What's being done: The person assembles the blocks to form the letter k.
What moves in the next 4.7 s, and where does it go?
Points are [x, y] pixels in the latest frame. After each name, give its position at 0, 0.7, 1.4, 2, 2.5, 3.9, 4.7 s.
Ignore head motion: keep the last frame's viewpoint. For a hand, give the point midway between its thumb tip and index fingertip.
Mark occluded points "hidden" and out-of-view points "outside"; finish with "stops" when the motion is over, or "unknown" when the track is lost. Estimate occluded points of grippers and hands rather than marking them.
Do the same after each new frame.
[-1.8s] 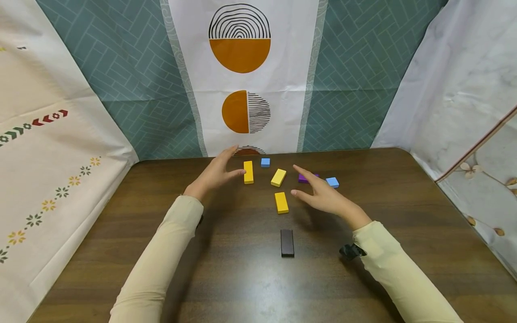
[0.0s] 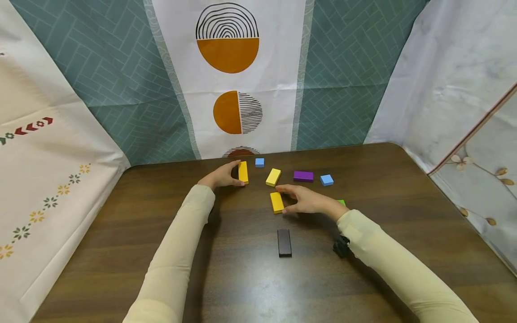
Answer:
golden yellow rectangular block: [243, 172] [243, 173] [243, 175] [246, 178] hidden [249, 183] hidden
golden yellow rectangular block: [277, 203] [277, 203] [276, 202] [271, 202] [263, 205] [253, 211] [253, 210]
right hand: [277, 199] [277, 199] [274, 199] [270, 199] [262, 202] [251, 210] [253, 210]

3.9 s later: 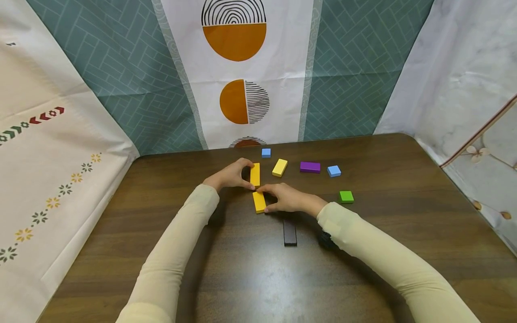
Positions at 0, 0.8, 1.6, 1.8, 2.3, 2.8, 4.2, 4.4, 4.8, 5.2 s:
right hand: [257, 201] [259, 201] [257, 200] [256, 199] [256, 199] [256, 199] [273, 194] [276, 197] [279, 202] [281, 205]

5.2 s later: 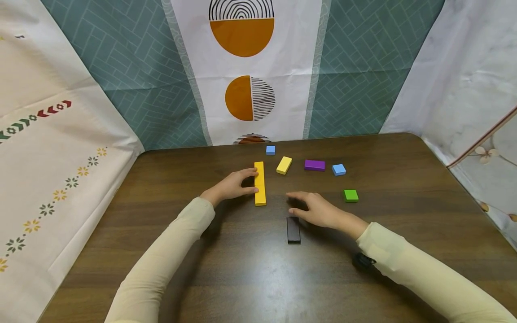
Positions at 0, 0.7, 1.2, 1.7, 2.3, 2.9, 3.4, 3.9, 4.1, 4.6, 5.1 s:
black rectangular block: [293, 230] [293, 230] [292, 229] [287, 226] [283, 225] [277, 222] [266, 219] [261, 221] stops
right hand: [286, 203] [288, 224] [289, 229] [283, 226] [281, 225] [275, 221] [263, 218] [258, 221] stops

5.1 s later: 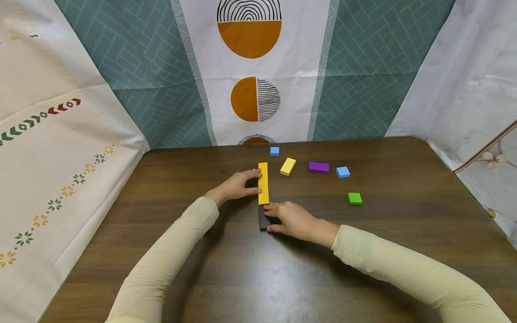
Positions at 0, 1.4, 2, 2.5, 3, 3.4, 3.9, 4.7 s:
right hand: [263, 221] [262, 218] [269, 176] [274, 145] [271, 145] [276, 149] [274, 150] [270, 152]

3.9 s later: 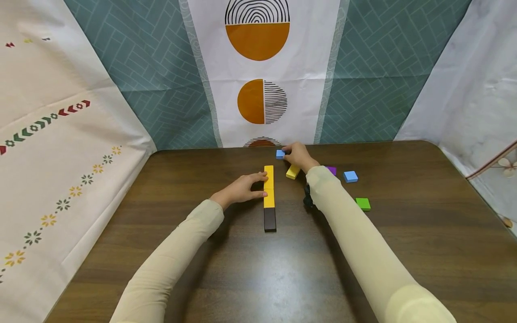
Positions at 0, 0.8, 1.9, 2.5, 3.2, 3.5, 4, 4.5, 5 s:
small light blue square block: [280, 154] [276, 156] [269, 161] stops
right hand: [280, 153] [276, 155] [270, 158] stops

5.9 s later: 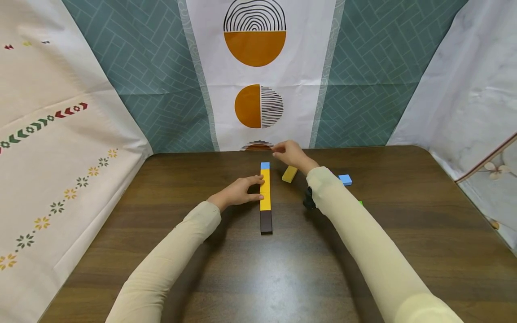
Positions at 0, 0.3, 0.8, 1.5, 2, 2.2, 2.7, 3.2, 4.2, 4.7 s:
right hand: [271, 151] [274, 152] [280, 153] [288, 159] [290, 166] [290, 168] [291, 170] [289, 174] [290, 177] [292, 179]

